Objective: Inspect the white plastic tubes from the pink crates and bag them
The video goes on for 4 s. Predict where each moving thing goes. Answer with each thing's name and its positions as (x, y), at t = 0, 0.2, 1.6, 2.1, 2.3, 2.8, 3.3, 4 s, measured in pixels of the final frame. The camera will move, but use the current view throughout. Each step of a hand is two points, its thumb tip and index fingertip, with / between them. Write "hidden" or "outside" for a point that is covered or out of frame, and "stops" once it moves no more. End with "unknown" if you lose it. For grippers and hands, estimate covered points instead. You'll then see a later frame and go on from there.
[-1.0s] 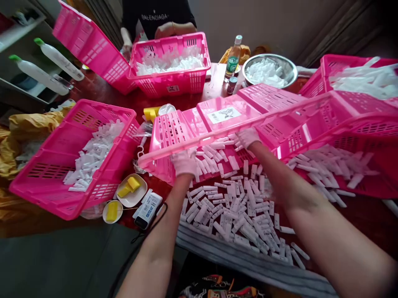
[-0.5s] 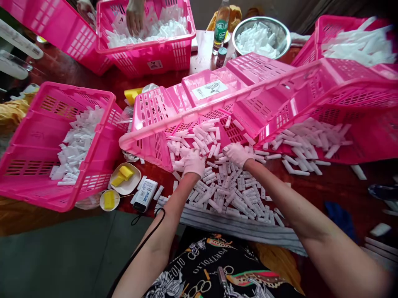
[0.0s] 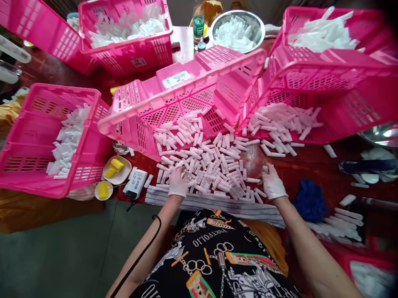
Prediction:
white plastic tube: (265, 168) (276, 172) (282, 150) (258, 170) hidden hidden hidden hidden
white plastic tube: hidden hidden hidden hidden hidden (243, 162) (261, 166) (270, 168)
left hand: (188, 173)/(188, 167) (213, 189)/(215, 184) (250, 168)/(246, 166) (262, 180)/(258, 171) (242, 158)/(242, 154) (250, 164)/(249, 159) (256, 173)/(254, 168) (261, 177)/(253, 169)
right hand: (261, 170)/(263, 162) (278, 181)/(281, 174) (281, 149)/(276, 154) (262, 163)/(261, 168) (302, 138)/(300, 136) (272, 152)/(267, 156) (273, 162)/(268, 163) (282, 159)/(285, 158)

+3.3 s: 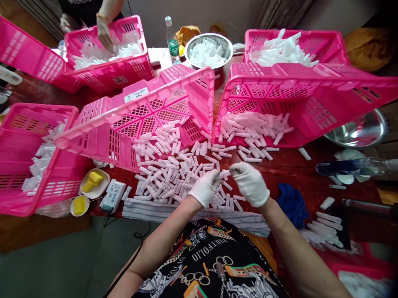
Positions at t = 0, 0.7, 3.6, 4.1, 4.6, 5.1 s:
white plastic tube: (225, 173) (234, 174) hidden hidden hidden hidden
white plastic tube: hidden hidden hidden (230, 160) (227, 164) (229, 168)
left hand: (222, 180)/(222, 175) (226, 184)/(221, 176) (213, 152)/(210, 151) (224, 167)/(224, 163) (230, 168)/(228, 171) (231, 173)/(230, 177)
right hand: (232, 169)/(230, 169) (241, 166)/(246, 164) (244, 163)/(250, 163) (240, 150)/(244, 150) (234, 154)/(234, 163) (232, 163)/(232, 169)

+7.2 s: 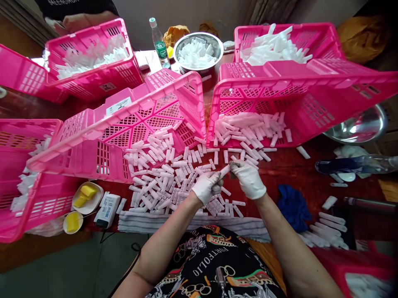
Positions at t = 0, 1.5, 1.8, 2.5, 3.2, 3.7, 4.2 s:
white plastic tube: hidden hidden hidden hidden (209, 166) (218, 175) (224, 173)
left hand: (222, 171)/(225, 175) (229, 180)/(227, 174) (211, 155)/(210, 148) (191, 153)/(190, 148) (211, 170)/(207, 167) (219, 179)/(219, 176) (221, 174)/(224, 183)
right hand: (230, 163)/(230, 172) (229, 173)/(227, 174) (247, 145)/(248, 144) (209, 160)/(210, 161) (226, 155)/(232, 152) (222, 161)/(219, 163) (230, 167)/(228, 168)

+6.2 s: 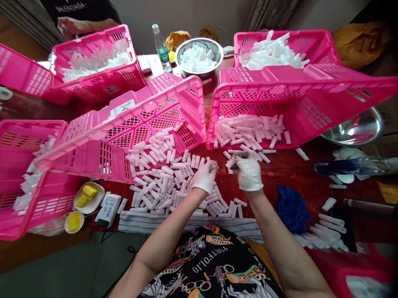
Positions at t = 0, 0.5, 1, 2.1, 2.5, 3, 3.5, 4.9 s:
white plastic tube: (213, 166) (221, 172) (224, 172) hidden hidden hidden hidden hidden
white plastic tube: hidden hidden hidden (186, 155) (187, 158) (224, 175) (222, 175) hidden
left hand: (217, 166)/(217, 164) (218, 181)/(219, 179) (226, 178)/(225, 182) (184, 166)/(185, 161) (193, 164)/(193, 161) (219, 185)/(219, 179) (221, 183)/(222, 178) unknown
right hand: (233, 157)/(235, 156) (229, 158)/(227, 160) (229, 163)/(228, 168) (237, 196)/(240, 198) (234, 195)/(234, 193) (231, 169)/(235, 166) (229, 167)/(228, 176) (234, 190)/(240, 193)

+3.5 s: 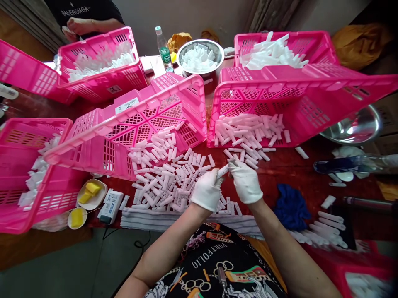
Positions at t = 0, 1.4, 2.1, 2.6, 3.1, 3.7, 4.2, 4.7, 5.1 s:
white plastic tube: hidden hidden (236, 190) (259, 231) (209, 181) (220, 180) (231, 195) (233, 192) (235, 190)
right hand: (229, 162)/(228, 171) (234, 186)/(240, 189) (233, 169)/(236, 164) (236, 166)/(222, 167) (229, 178)/(233, 169) (222, 179)/(226, 173) (229, 176)/(230, 171) (259, 175)/(264, 174) (251, 180)/(259, 177)

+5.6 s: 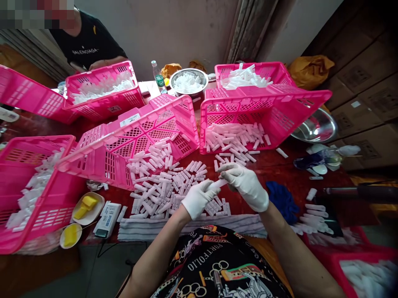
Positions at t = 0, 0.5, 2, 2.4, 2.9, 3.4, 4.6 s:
left hand: (221, 188)/(218, 189) (216, 190)/(215, 183) (221, 181)/(221, 191) (199, 180)/(198, 180) (191, 164)/(187, 163) (200, 165)/(196, 163) (217, 185)/(218, 182)
right hand: (222, 174)/(223, 181) (232, 167)/(234, 167) (223, 174)/(222, 181) (236, 153)/(236, 153) (225, 202)/(228, 203) (229, 191)/(228, 192) (216, 164)/(214, 172)

